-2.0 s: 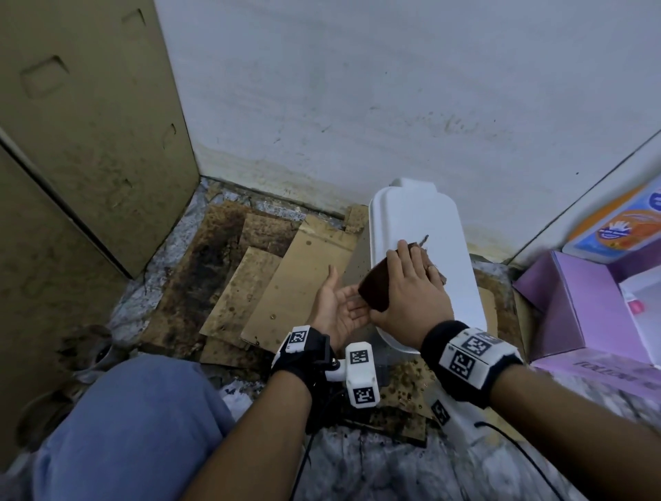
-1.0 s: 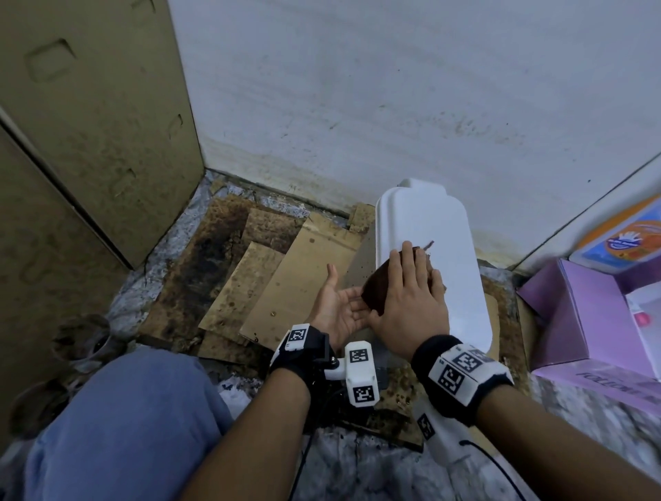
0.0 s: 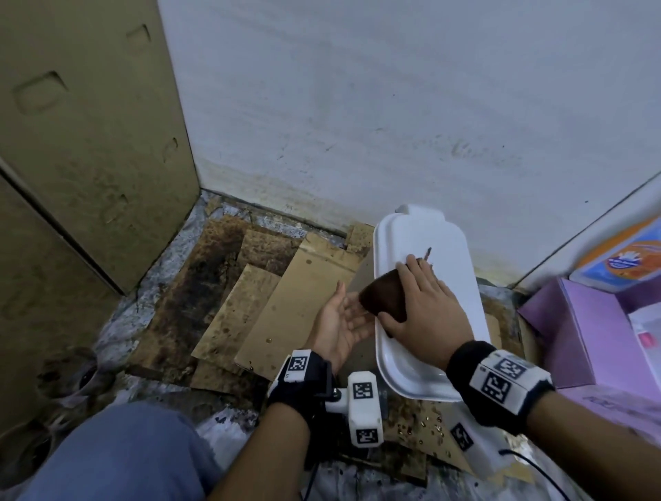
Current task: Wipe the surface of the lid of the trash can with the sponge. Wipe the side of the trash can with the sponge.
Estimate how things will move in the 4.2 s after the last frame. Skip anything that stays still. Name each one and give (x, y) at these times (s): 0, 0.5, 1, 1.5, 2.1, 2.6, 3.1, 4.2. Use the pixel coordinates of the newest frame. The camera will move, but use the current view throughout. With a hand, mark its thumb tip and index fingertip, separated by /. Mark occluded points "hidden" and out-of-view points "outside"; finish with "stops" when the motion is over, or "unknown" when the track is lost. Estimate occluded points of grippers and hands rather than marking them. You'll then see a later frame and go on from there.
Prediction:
grey trash can with white lid: (415, 302) (424, 305) (434, 331) (444, 367) (453, 388) (446, 400) (453, 409) (422, 389)
dark brown sponge pad: (391, 291) (400, 234) (442, 246) (455, 260) (432, 263) (429, 266) (432, 279) (489, 308)
left hand: (344, 282)/(371, 298) (401, 283)/(382, 264) (409, 328)/(381, 290) (425, 331)/(392, 266) (428, 352)/(396, 280) (426, 355)/(392, 279) (431, 369)/(400, 287) (392, 347)/(383, 278)
right hand: (378, 308)/(399, 256) (396, 242)/(406, 213) (433, 258)/(450, 226) (449, 271)/(459, 239) (435, 274)/(430, 269) (422, 278)/(406, 278) (427, 282)/(411, 276) (492, 311)/(487, 284)

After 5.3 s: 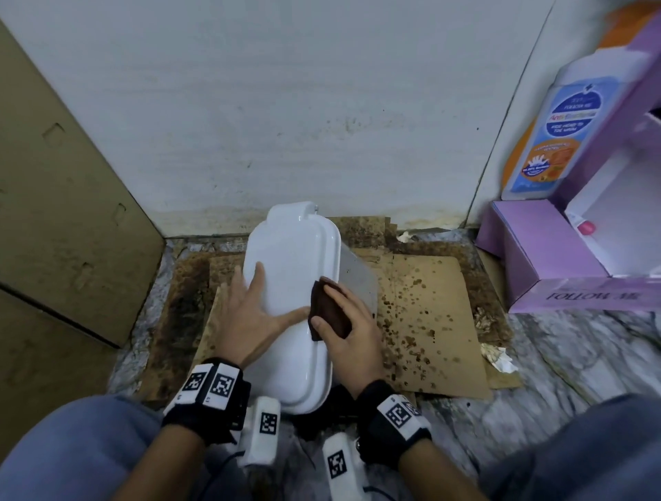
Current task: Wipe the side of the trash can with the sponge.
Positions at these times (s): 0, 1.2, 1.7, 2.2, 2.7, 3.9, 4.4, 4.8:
grey trash can with white lid: (305, 300) (304, 273) (302, 273) (300, 271) (297, 271) stops
dark brown sponge pad: (328, 309) (325, 305) (310, 303) (306, 299) (301, 302) (319, 307) (351, 317) (350, 319)
left hand: (311, 306)/(258, 261) (263, 257)/(255, 242) (257, 255)/(249, 243) (265, 253)/(250, 241) (259, 254)/(244, 243) stops
right hand: (314, 322)/(323, 286) (316, 307)/(322, 288) (302, 306)/(304, 283) (295, 308)/(300, 281) (286, 310)/(290, 283) (308, 308)/(311, 287) (343, 314)/(350, 299) (343, 317)/(350, 303)

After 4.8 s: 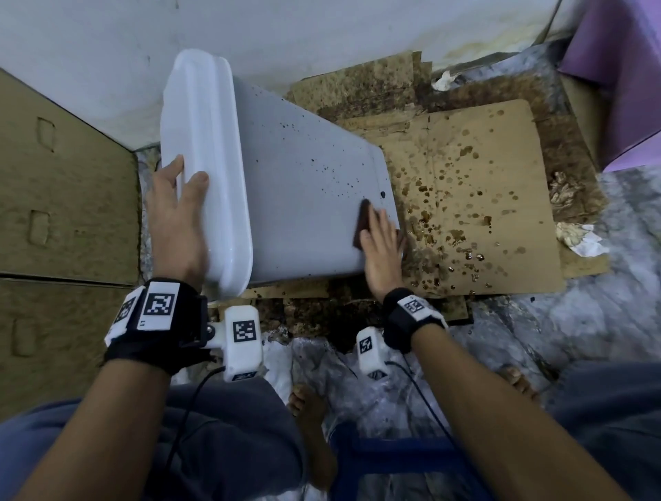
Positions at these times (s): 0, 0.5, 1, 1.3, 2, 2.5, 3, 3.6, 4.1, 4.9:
grey trash can with white lid: (275, 182) (275, 180) (275, 182) (275, 184) (278, 182) (278, 205) (270, 214) (273, 210) (275, 203) (266, 206)
dark brown sponge pad: (375, 229) (357, 230) (369, 234) (360, 230) (302, 243) (289, 243) (317, 225) (352, 208) (364, 205) (382, 202)
left hand: (198, 172)/(181, 159) (198, 171)/(182, 158) (198, 172)/(181, 157) (198, 168)/(170, 139) (217, 127)/(167, 108) (226, 180)/(170, 138) (215, 186)/(160, 149) (220, 182)/(164, 145) (224, 182)/(170, 141) (212, 186)/(162, 149)
right hand: (364, 230)/(373, 206) (345, 237)/(349, 206) (357, 237)/(368, 212) (348, 236)/(357, 208) (288, 255)/(285, 213) (266, 264)/(267, 213) (298, 229)/(312, 189) (340, 211)/(356, 182) (351, 210)/(366, 182) (375, 206)/(385, 186)

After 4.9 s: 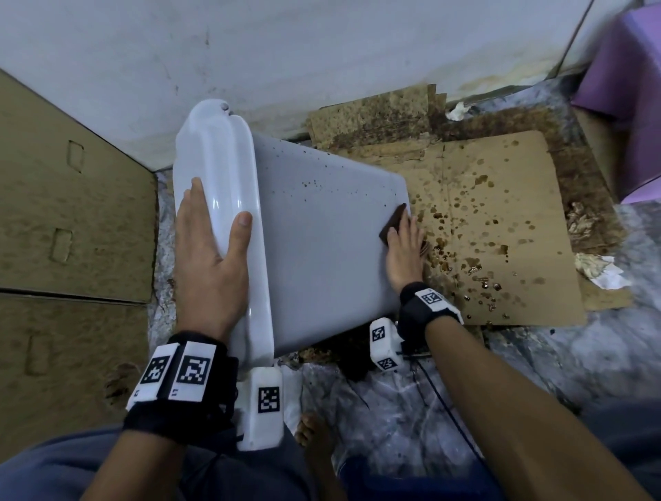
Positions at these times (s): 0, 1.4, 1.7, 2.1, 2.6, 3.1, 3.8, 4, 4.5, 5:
grey trash can with white lid: (289, 236) (292, 234) (293, 238) (293, 241) (295, 257) (293, 259) stops
dark brown sponge pad: (399, 229) (401, 234) (387, 233) (391, 238) (317, 292) (309, 304) (302, 205) (306, 194) (304, 192) (308, 205)
left hand: (239, 216)/(193, 179) (241, 216)/(195, 180) (241, 219)/(195, 183) (242, 219)/(194, 182) (247, 249)/(194, 206) (230, 220)/(178, 180) (236, 211)/(182, 173) (240, 212)/(186, 174) stops
right hand: (392, 233)/(402, 213) (388, 235)/(403, 215) (379, 236)/(393, 211) (379, 243)/(386, 223) (291, 307)/(300, 256) (284, 322)/(290, 272) (271, 229)/(280, 177) (288, 198)/(299, 152) (278, 213)/(280, 161) (280, 225)/(290, 173)

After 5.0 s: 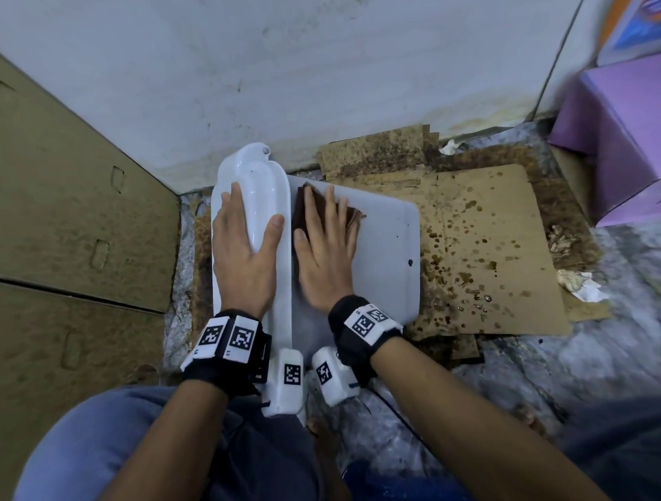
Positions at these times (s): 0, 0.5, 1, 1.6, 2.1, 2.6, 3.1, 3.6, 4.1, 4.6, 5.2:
grey trash can with white lid: (312, 260) (315, 255) (310, 256) (306, 260) (311, 257) (311, 255) (312, 262) (321, 292) (334, 301) (346, 296) (348, 302)
dark brown sponge pad: (323, 214) (385, 217) (398, 217) (387, 211) (360, 226) (392, 214) (323, 225) (335, 241) (327, 284) (333, 248) (376, 251)
left hand: (273, 215)/(231, 184) (278, 214)/(237, 181) (268, 220)/(228, 187) (261, 225)/(219, 194) (264, 220)/(224, 188) (265, 218)/(226, 185) (267, 228)/(225, 195) (250, 244)/(224, 204) (234, 204)/(223, 220) (247, 207)/(247, 177) (260, 203)/(257, 181)
right hand: (301, 229)/(310, 190) (376, 214)/(390, 193) (391, 217)/(399, 199) (377, 211)/(384, 189) (341, 235)/(353, 201) (380, 215)/(392, 193) (300, 238)/(309, 195) (319, 256)/(319, 209) (316, 296)/(312, 251) (324, 248)/(315, 220) (368, 252)/(357, 224)

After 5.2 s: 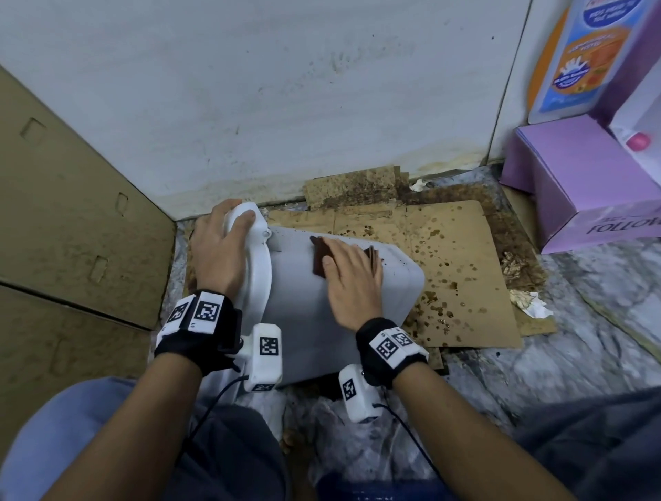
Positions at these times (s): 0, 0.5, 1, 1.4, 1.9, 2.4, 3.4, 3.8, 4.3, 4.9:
grey trash can with white lid: (314, 297) (317, 299) (324, 299) (322, 294) (322, 296) (325, 293) (317, 302) (321, 307) stops
dark brown sponge pad: (339, 258) (330, 265) (316, 269) (380, 265) (357, 268) (379, 267) (335, 283) (309, 273) (321, 256) (306, 262)
left hand: (245, 214)/(244, 199) (256, 221)/(253, 202) (256, 223)/(254, 203) (256, 221)/(256, 202) (254, 219)/(254, 200) (253, 218)/(253, 200) (251, 222)/(248, 204) (265, 220)/(254, 222) (268, 230)/(254, 220) (266, 241)/(254, 227)
right hand: (331, 257)/(325, 237) (320, 270)/(315, 242) (304, 275)/(303, 244) (372, 265)/(366, 250) (349, 266)/(342, 248) (371, 268)/(361, 252) (323, 288)/(317, 257) (296, 278)/(294, 248) (309, 260)/(306, 233) (290, 268)/(287, 237)

